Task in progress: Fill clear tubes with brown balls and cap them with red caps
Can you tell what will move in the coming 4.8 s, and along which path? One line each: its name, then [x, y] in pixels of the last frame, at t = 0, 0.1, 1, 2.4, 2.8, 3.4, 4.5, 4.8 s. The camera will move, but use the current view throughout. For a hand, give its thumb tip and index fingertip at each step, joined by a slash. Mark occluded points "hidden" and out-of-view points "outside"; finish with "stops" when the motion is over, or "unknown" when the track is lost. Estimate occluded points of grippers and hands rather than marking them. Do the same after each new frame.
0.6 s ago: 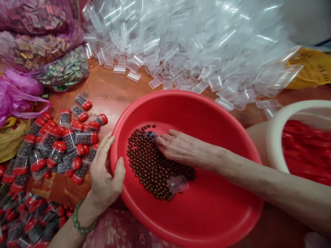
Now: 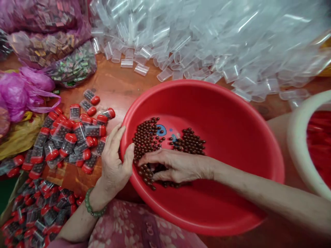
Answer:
clear plastic tube: [147, 169] [148, 164] [167, 170] [179, 160] [168, 158] [166, 156] [165, 155] [171, 163]
red basin of brown balls: [201, 157] [204, 159] [200, 168] stops
left hand: [130, 146]/[128, 126] [130, 149]/[131, 127] [179, 179]/[177, 143] [185, 171]/[180, 159] [178, 163]/[171, 154] [175, 162]/[173, 154] [177, 160]/[182, 150] [183, 170]/[185, 159]
right hand: [153, 177]/[140, 170] [152, 174]/[139, 163] [185, 189]/[172, 164] outside [283, 145]/[291, 135] outside [197, 159]/[189, 149] [200, 158]/[194, 145]

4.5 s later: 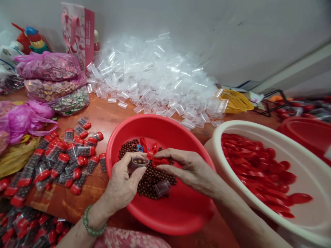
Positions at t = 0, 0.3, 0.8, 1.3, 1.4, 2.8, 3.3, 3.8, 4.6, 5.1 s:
clear plastic tube: [138, 165] [142, 170] [139, 170] [144, 174] [147, 178] [143, 172] [147, 174] [141, 171] [140, 171] [143, 179]
red cap: [160, 162] [160, 162] [166, 153] [154, 161] [156, 165] [147, 166] [149, 168] [145, 164] [144, 163] hidden
left hand: [145, 167]/[148, 160] [150, 175]/[151, 166] [146, 173]/[147, 166] [150, 177]/[151, 169] [152, 180]/[155, 171] [150, 175]/[153, 172] [149, 180]/[150, 182] [148, 177]/[146, 178] [150, 168]/[153, 172] [144, 155]/[153, 175]
right hand: [158, 166]/[154, 160] [159, 165]/[156, 157] [167, 155]/[167, 148] [160, 166]/[152, 149] [160, 169]/[149, 159] [151, 169]/[147, 163] [152, 173]/[150, 169] [142, 183]/[144, 160] [140, 175]/[140, 155] [139, 181]/[139, 158]

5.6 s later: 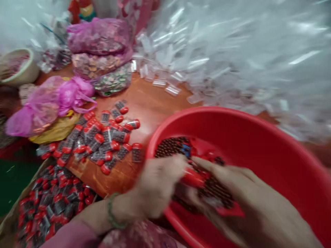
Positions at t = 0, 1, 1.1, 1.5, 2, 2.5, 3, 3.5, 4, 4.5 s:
clear plastic tube: hidden [207, 202] [208, 201] [208, 196] [213, 180] [218, 204] [215, 172] [224, 148] [217, 150] [216, 178]
right hand: [202, 189]/[204, 165] [220, 187]/[217, 179] unknown

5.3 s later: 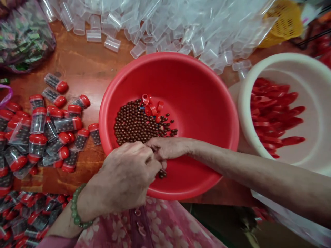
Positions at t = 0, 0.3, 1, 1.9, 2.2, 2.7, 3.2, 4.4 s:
clear plastic tube: hidden hidden [155, 153] [164, 173] [159, 173] [155, 167] [144, 147] [142, 149]
red cap: hidden hidden hidden hidden hidden hidden [148, 107] [164, 148]
left hand: [151, 169]/[154, 168] [152, 169]/[157, 170] [163, 156]/[158, 147] [175, 180]/[173, 171] [181, 182]/[172, 174] [166, 172]/[173, 165] [156, 148]/[159, 141] [164, 150]/[164, 143]
right hand: [148, 164]/[149, 167] [151, 163]/[140, 167] [164, 161]/[155, 152] [167, 183]/[167, 183] [163, 179]/[179, 175] [170, 132]/[170, 132] [141, 112]/[143, 108] [165, 160]/[158, 139]

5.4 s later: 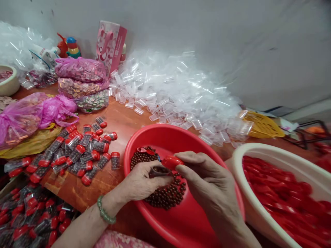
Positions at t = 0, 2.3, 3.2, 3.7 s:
clear plastic tube: [159, 172] [154, 186] hidden hidden
red basin of brown balls: [184, 187] [184, 187] [184, 187] [185, 174]
left hand: [178, 180]/[177, 176] [153, 172]/[164, 174] [134, 161]/[137, 154] [135, 159]/[139, 156]
right hand: [179, 165]/[179, 160] [152, 187]/[150, 165] [163, 144]/[158, 142] unknown

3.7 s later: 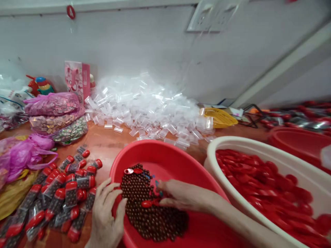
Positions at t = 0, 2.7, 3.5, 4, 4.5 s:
clear plastic tube: hidden hidden [138, 182] [139, 219] [143, 201]
red basin of brown balls: [170, 200] [176, 211] [170, 206] [167, 200] [169, 205]
left hand: [119, 196]/[122, 191] [181, 157]/[180, 161] [117, 173]/[126, 162] [118, 172]/[125, 163] [149, 217]/[143, 182]

